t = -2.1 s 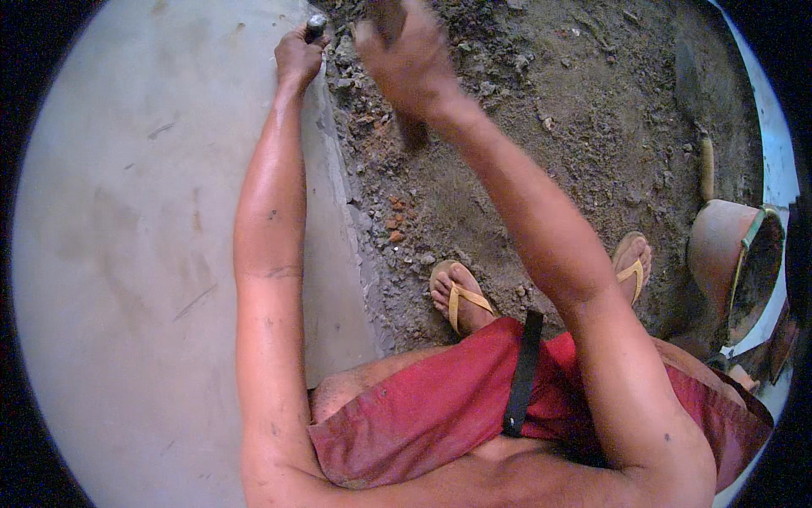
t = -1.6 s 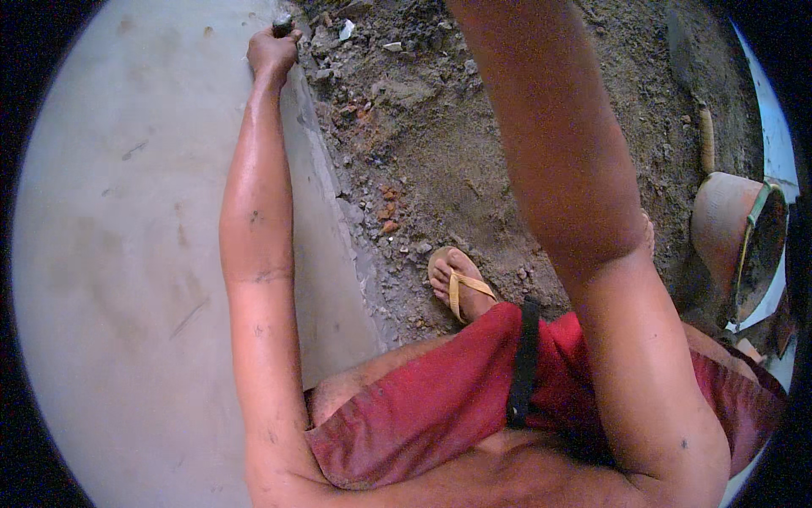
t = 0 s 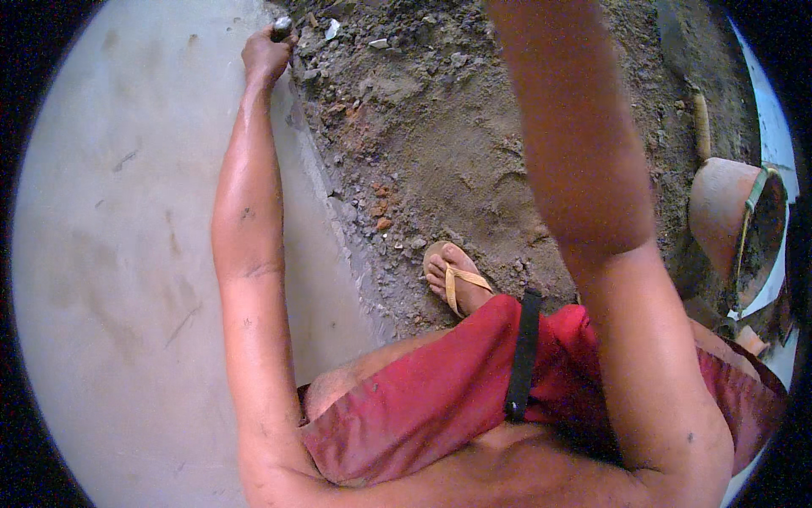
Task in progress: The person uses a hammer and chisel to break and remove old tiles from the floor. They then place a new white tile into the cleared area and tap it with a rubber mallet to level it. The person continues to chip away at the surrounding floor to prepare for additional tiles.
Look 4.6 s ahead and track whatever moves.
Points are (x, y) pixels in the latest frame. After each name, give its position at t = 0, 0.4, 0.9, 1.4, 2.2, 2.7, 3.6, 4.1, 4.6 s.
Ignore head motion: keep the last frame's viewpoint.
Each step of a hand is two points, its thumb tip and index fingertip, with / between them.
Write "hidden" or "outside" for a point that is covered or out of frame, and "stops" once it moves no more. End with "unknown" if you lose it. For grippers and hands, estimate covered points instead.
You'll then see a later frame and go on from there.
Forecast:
wooden-handled hammer: hidden (370, 16) (362, 65) (338, 25) (329, 20) (358, 63) (400, 18) (388, 45) (362, 51)
metal chisel: (280, 30) (274, 38) (283, 39) (278, 36) (277, 43) (289, 42) (272, 40) (271, 48) (274, 50)

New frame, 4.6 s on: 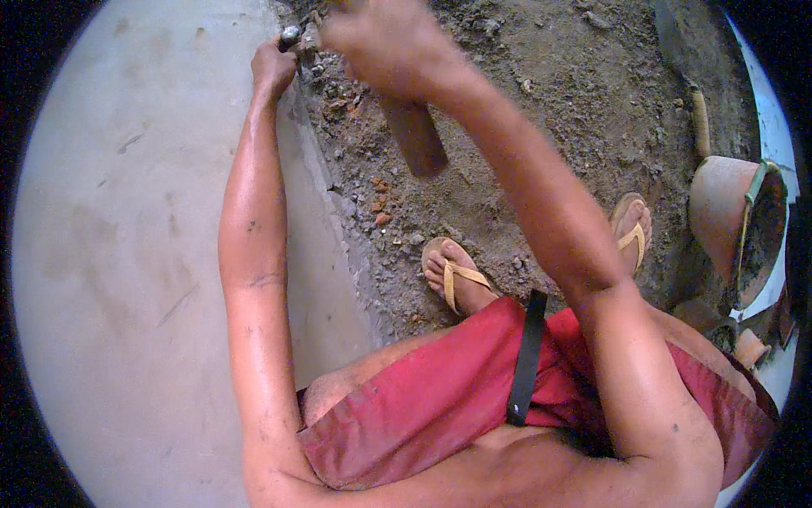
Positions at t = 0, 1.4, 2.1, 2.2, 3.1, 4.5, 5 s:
wooden-handled hammer: (374, 38) hidden (425, 21) (439, 11) (393, 27) outside outside
metal chisel: (288, 39) (309, 33) (291, 29) (302, 34) (308, 44) outside outside
left hand: (304, 42)/(297, 37) (323, 40)/(311, 33) (307, 36)/(302, 30) (312, 39)/(306, 32) (318, 50)/(307, 45) outside outside
right hand: (336, 35)/(351, 22) outside (405, 53)/(424, 38) (411, 40)/(431, 27) outside (439, 21)/(452, 7) outside

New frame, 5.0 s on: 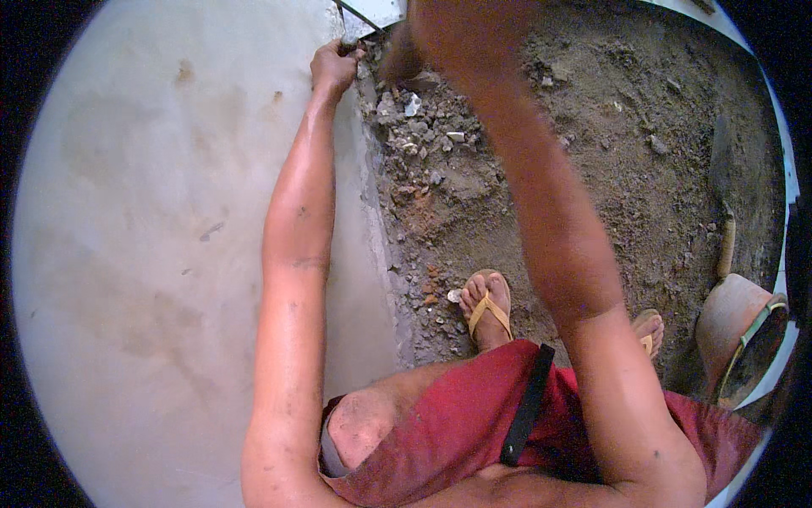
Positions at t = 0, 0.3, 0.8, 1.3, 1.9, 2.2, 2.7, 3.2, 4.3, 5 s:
wooden-handled hammer: (412, 38) (391, 55) (406, 91) (425, 42) (424, 25) (423, 15) (412, 95) (409, 90) (497, 80) (444, 75)
metal chisel: (346, 50) (333, 55) (354, 55) (349, 51) (352, 49) (345, 52) (352, 66) (345, 57) (359, 47) (348, 31)
left hand: (359, 55)/(351, 50) (355, 55)/(347, 51) (367, 56)/(358, 52) (362, 57)/(353, 52) (366, 52)/(355, 47) (359, 58)/(346, 54) (365, 60)/(355, 57) (363, 58)/(352, 57) (372, 51)/(365, 45) (359, 40)/(354, 30)
right hand: outside (395, 88)/(406, 72) (408, 115)/(419, 103) (396, 71)/(408, 50) (403, 56)/(414, 46) (403, 55)/(418, 41) (421, 119)/(424, 108) (419, 111)/(420, 97) (496, 134)/(507, 111) (434, 2)/outside

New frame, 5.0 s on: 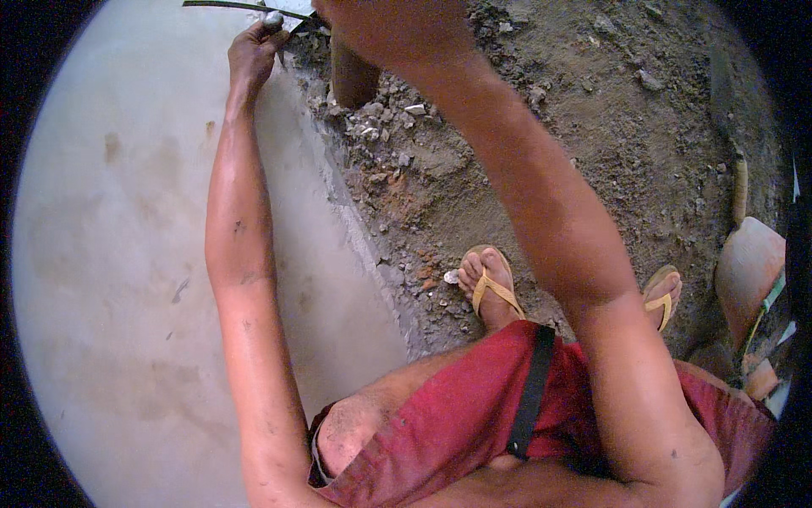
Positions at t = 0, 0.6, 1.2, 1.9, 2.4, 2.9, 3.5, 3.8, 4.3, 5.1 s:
wooden-handled hammer: (355, 57) (351, 33) (349, 15) (287, 6) (330, 62) (308, 1) (269, 26) outside outside outside
metal chisel: (273, 29) (270, 34) (262, 44) (261, 48) (263, 48) (263, 44) (261, 51) (274, 38) (269, 44) (268, 42)
left hand: (286, 35)/(279, 26) (281, 37)/(276, 32) (278, 42)/(266, 43) (279, 45)/(269, 47) (289, 42)/(279, 45) (277, 42)/(267, 45) (269, 50)/(262, 50) (289, 42)/(276, 45) (285, 44)/(272, 47) (281, 40)/(271, 45)

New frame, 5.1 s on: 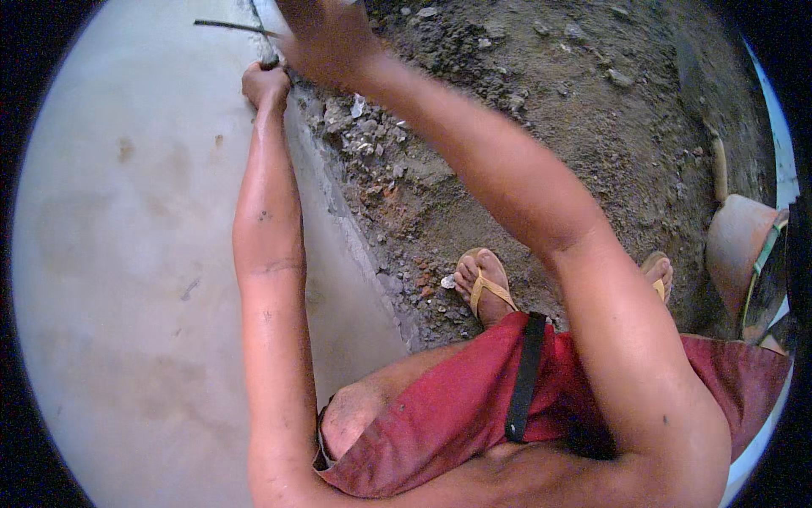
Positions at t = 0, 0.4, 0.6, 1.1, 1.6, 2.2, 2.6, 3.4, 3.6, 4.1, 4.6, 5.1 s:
wooden-handled hammer: (304, 15) (284, 30) (311, 35) (502, 70) (500, 78) (342, 24) (339, 75) (399, 16) (311, 52) (332, 50) (353, 49) (361, 112)
metal chisel: (269, 63) (262, 69) (270, 64) (348, 51) (256, 62) (256, 59) (274, 59) (298, 78) (296, 75) (294, 76) (285, 86) (297, 83)
left hand: (280, 61)/(271, 66) (279, 64)/(269, 67) (284, 64)/(273, 69) (350, 62)/(343, 51) (272, 57)/(256, 62) (272, 57)/(256, 60) (286, 59)/(270, 63) (307, 85)/(291, 82) (311, 82)/(296, 77) (307, 80)/(292, 78) (301, 85)/(283, 86) (311, 84)/(296, 80)
right hand: (272, 56)/(277, 31) (258, 20)/(251, 11) (321, 86)/(315, 69) (495, 111)/(505, 104) (493, 116)/(502, 107) (323, 52)/(337, 26) (353, 103)/(357, 88) (346, 62)/(362, 26) (293, 27)/outside (229, 22)/outside (318, 88)/(341, 74) (382, 141)/(381, 127)

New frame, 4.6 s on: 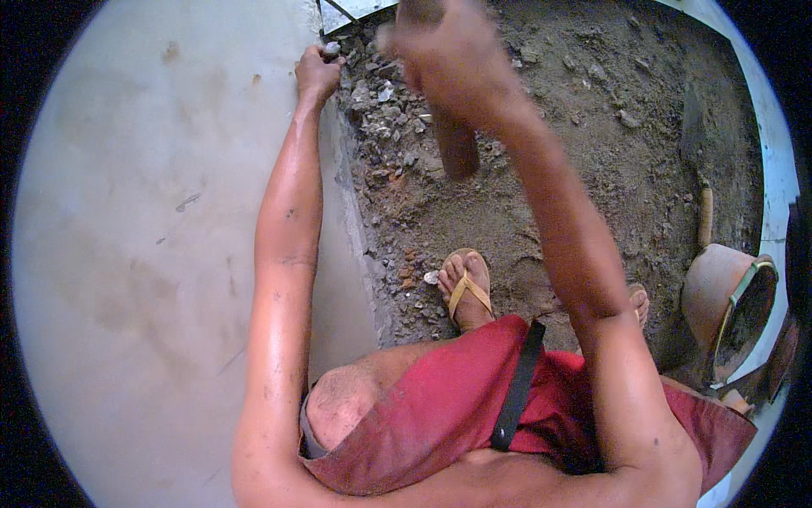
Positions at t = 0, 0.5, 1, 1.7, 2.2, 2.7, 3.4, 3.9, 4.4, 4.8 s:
wooden-handled hammer: (429, 25) (403, 90) (395, 66) (528, 48) (436, 53) (438, 26) (454, 58) (464, 79) (417, 115) (459, 75)
metal chisel: (330, 53) (341, 54) (339, 52) (329, 64) (337, 65) (353, 63) (346, 63) (350, 68) (340, 72) (320, 21)
left hand: (345, 56)/(327, 53) (354, 59)/(341, 51) (352, 60)/(334, 53) (341, 65)/(324, 60) (349, 72)/(344, 62) (362, 71)/(355, 63) (358, 73)/(349, 62) (363, 72)/(353, 67) (353, 81)/(344, 77) (342, 22)/(336, 22)
right hand: (388, 46)/(410, 43) (415, 121)/(416, 109) (393, 90)/(398, 78) (497, 53)/(500, 26) (406, 76)/(421, 60) (422, 2)/outside (397, 1)/outside (403, 39)/(414, 21) (430, 152)/(433, 138) (451, 127)/(465, 100)

